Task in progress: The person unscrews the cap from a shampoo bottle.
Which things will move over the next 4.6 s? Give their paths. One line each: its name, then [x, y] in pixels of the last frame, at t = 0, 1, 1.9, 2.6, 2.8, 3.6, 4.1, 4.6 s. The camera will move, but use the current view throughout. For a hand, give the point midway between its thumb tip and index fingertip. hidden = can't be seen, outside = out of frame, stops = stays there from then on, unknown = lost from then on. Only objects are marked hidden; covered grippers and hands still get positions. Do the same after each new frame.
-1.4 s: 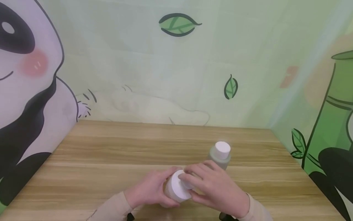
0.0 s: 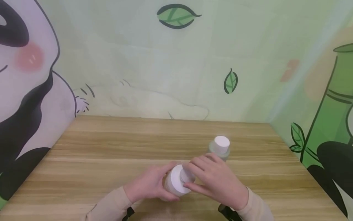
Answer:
white shampoo bottle: [174, 182] [175, 182] [175, 182] [176, 183] [176, 183] [165, 176] [130, 166] [108, 168]
clear plastic bottle cap: [188, 175] [187, 174] [188, 175] [189, 176] [189, 176] [197, 157] [180, 150] [149, 155]
left hand: [179, 176] [179, 176] [179, 177] [180, 178] [180, 178] [169, 169] [136, 156] [116, 156]
right hand: [181, 171] [181, 171] [182, 172] [182, 172] [183, 173] [191, 153] [174, 148] [146, 153]

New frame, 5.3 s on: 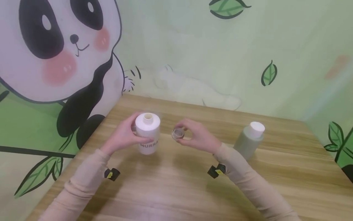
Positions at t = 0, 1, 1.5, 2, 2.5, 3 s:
clear plastic bottle cap: [178, 133] [171, 148] [172, 153] [173, 156] stops
left hand: [151, 126] [149, 131] [147, 131] [148, 131] [145, 122] [156, 114]
right hand: [174, 133] [168, 146] [168, 153] [169, 155] [174, 148] [195, 138]

